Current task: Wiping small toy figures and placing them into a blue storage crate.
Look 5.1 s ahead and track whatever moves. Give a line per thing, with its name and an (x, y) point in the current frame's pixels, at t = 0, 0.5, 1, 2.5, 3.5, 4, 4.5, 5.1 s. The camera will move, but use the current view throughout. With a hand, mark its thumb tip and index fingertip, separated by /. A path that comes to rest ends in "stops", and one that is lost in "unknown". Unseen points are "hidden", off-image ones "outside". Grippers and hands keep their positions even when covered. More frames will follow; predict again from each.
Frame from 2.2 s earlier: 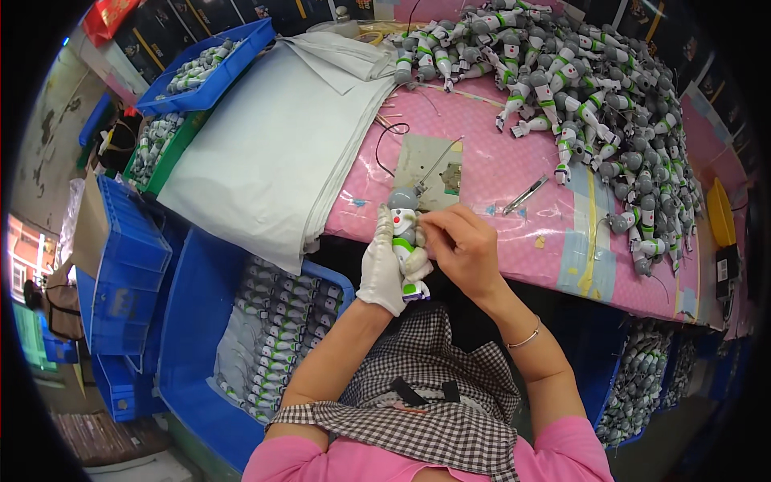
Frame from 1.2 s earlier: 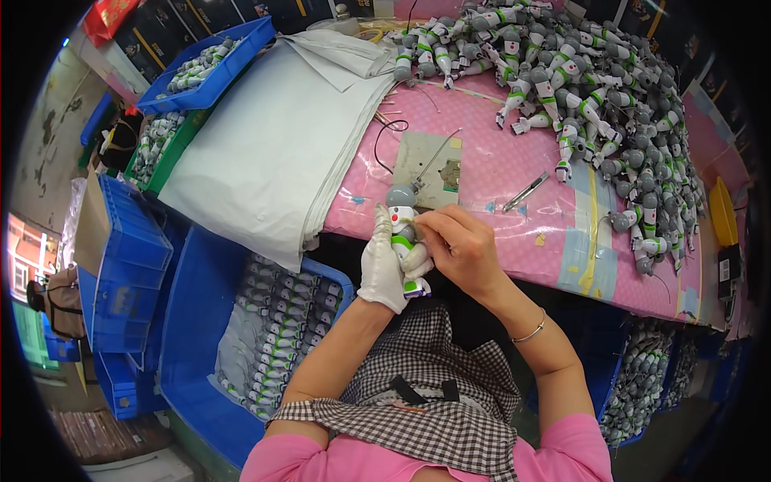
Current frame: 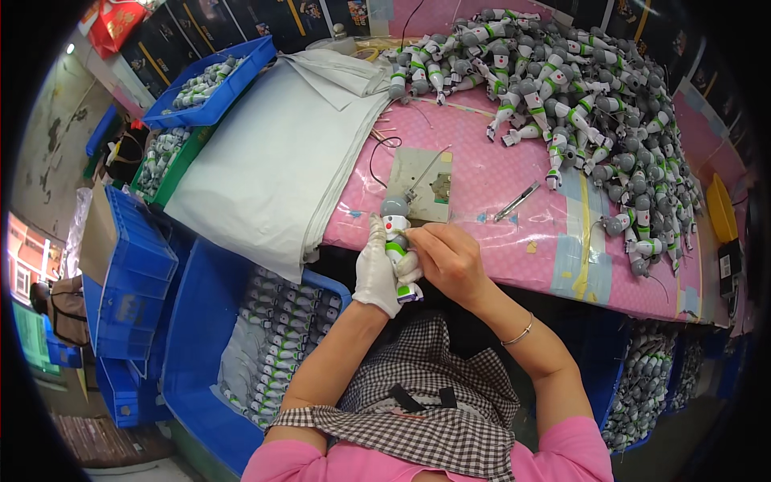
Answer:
white and green toy figure: (398, 248) (396, 249) (406, 269) (414, 234) (340, 252) (417, 255) stops
wooden cotton swab: (406, 233) (412, 220) hidden hidden (481, 200) (452, 246) (445, 253) (461, 247)
left hand: (369, 217)/(402, 237) (367, 218)/(403, 226) (376, 235)/(421, 243) (409, 204)/(423, 211) (322, 231)/(340, 222) (418, 254)/(406, 244) stops
right hand: (418, 241)/(415, 232) (431, 217)/(430, 213) (473, 198)/(467, 193) (456, 193)/(460, 211) (501, 186)/(503, 180) (461, 248)/(461, 241) (444, 267)/(444, 261) (470, 252)/(468, 246)

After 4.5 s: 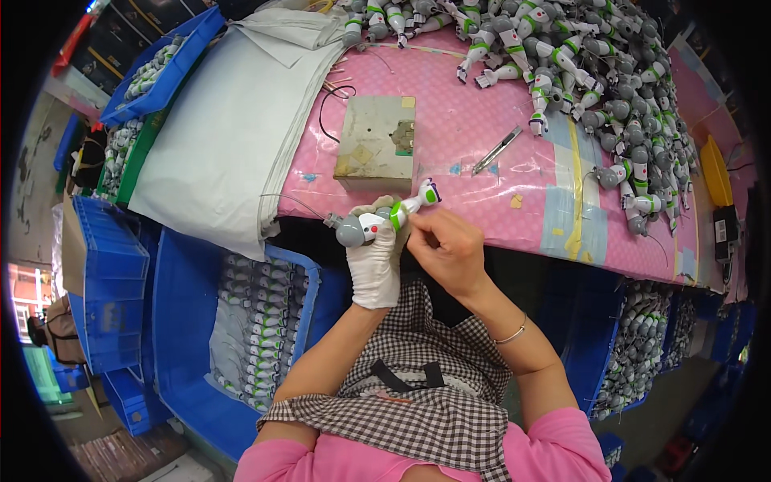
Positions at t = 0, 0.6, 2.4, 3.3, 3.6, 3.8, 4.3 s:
wooden cotton swab: (411, 214) (429, 207) (442, 133) stops
white and green toy figure: (541, 96) (541, 96) (541, 96) (510, 135) (380, 152) (375, 157) (372, 198)
left hand: (390, 221)/(370, 208) (386, 218)/(373, 207) (162, 82)/(181, 76) (461, 129)/(468, 131) (371, 125)/(384, 114) (350, 134)/(380, 120) (329, 149)/(392, 154)
right hand: (415, 229)/(414, 222) (444, 209)/(441, 202) (497, 147)/(496, 135) (511, 174)/(528, 156) (472, 202)/(463, 171) (445, 225)/(417, 180) (438, 211)/(427, 208)

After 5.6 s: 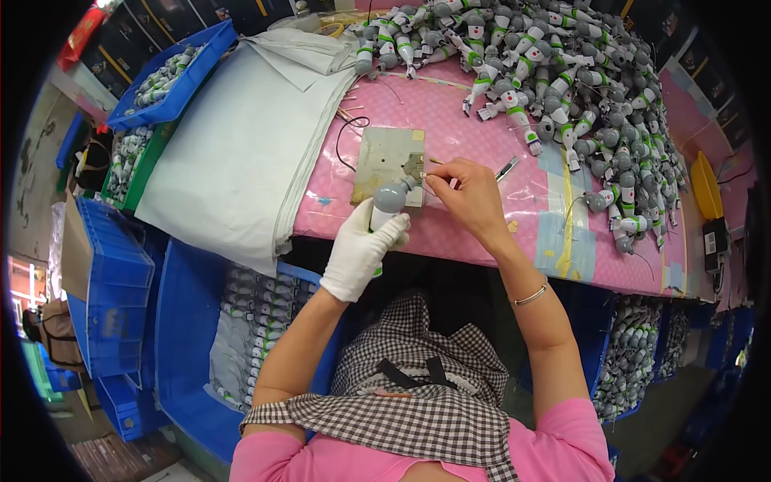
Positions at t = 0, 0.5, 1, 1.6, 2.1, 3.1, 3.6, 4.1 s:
white and green toy figure: (384, 225) (382, 223) (343, 248) (229, 354) (246, 308) hidden hidden hidden
white and green toy figure: (517, 112) (517, 112) (517, 112) (524, 96) (602, 129) (369, 215) (363, 252) (410, 302)
left hand: (403, 218)/(401, 211) (400, 204)/(408, 202) (356, 236)/(359, 222) (228, 340)/(233, 345) (243, 305)/(244, 317) (335, 167)/(357, 153) (323, 186)/(378, 185) (377, 237)/(425, 258)
right hand: (434, 178)/(435, 172) (435, 177)/(435, 173) (455, 162)/(454, 169) (542, 111)/(545, 104) (601, 138)/(596, 129) (445, 243)/(412, 207) (413, 266)/(401, 247) (465, 183)/(449, 176)

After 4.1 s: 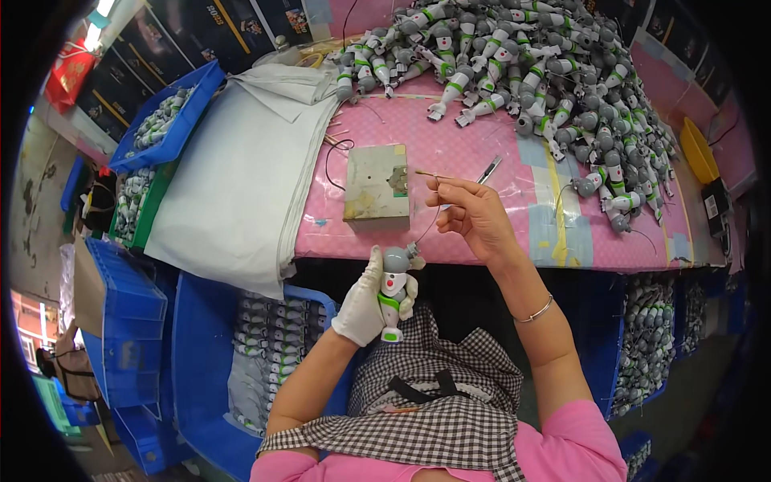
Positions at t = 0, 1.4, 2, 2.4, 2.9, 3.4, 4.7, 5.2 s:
white and green toy figure: (393, 294) (243, 311) (250, 356) (258, 361) hidden hidden hidden hidden
white and green toy figure: (453, 90) (439, 95) (410, 123) (379, 155) (324, 217) (333, 220) (378, 252) (372, 237)
left hand: (371, 249)/(420, 265) (244, 295)/(245, 292) (248, 347)/(250, 354) (256, 352)/(261, 361) (264, 276)/(288, 267) (323, 201)/(347, 184) (392, 235)/(394, 228) (387, 213)/(394, 213)
right hand: (446, 187)/(432, 184) (435, 106)/(438, 104) (475, 71)/(482, 77) (579, 148)/(578, 133) (376, 230)/(386, 204) (408, 251)/(390, 228) (419, 185)/(419, 181) (419, 186)/(420, 184)

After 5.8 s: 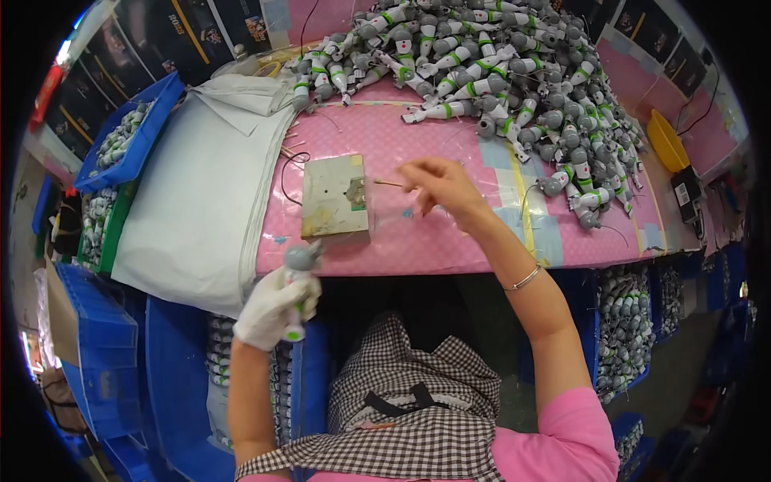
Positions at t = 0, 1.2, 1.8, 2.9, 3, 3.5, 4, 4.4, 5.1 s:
white and green toy figure: (296, 289) (232, 386) hidden hidden hidden hidden hidden hidden hidden
white and green toy figure: hidden (552, 123) (296, 268) (347, 311) (352, 317) (336, 252) (340, 247) (312, 248) (282, 270)
left hand: (305, 280)/(317, 270) (229, 379)/(235, 387) (267, 254)/(272, 234) (318, 267)/(371, 276) (326, 272)/(376, 281) (331, 221)/(349, 224) (332, 218)/(349, 215) (292, 226)/(310, 217) (252, 259)/(274, 236)
right hand: (406, 178)/(403, 178) (556, 143)/(563, 127) (327, 264)/(314, 262) (398, 206)/(386, 199) (402, 210)/(389, 205) (373, 190)/(374, 202) (373, 187)/(376, 202) (388, 191)/(384, 182) (320, 310)/(319, 284)

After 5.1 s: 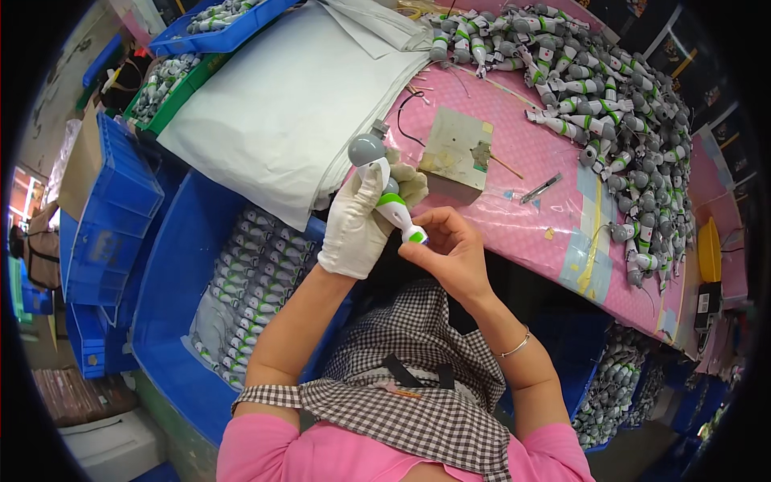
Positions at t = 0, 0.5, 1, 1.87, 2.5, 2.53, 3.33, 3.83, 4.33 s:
white and green toy figure: (387, 193) (251, 253) hidden hidden hidden hidden hidden hidden hidden
white and green toy figure: (563, 128) hidden hidden (545, 136) (470, 166) (471, 168) (430, 253) (444, 256) (442, 195)
left hand: (368, 167)/(393, 157) (235, 240)/(248, 231) (219, 292)/(219, 292) (307, 198)/(307, 182) (447, 124)/(461, 122) (446, 125)/(463, 124) (421, 199)/(457, 224) (465, 251)/(461, 245) (444, 164)/(459, 173)
right hand: (405, 249)/(411, 223) (422, 214)/(414, 225) (619, 192)/(611, 191) (535, 151)/(541, 133) (516, 230)/(492, 195) (509, 234)/(489, 195) (522, 171)/(507, 159) (504, 173)/(491, 174) (489, 164)/(487, 177)

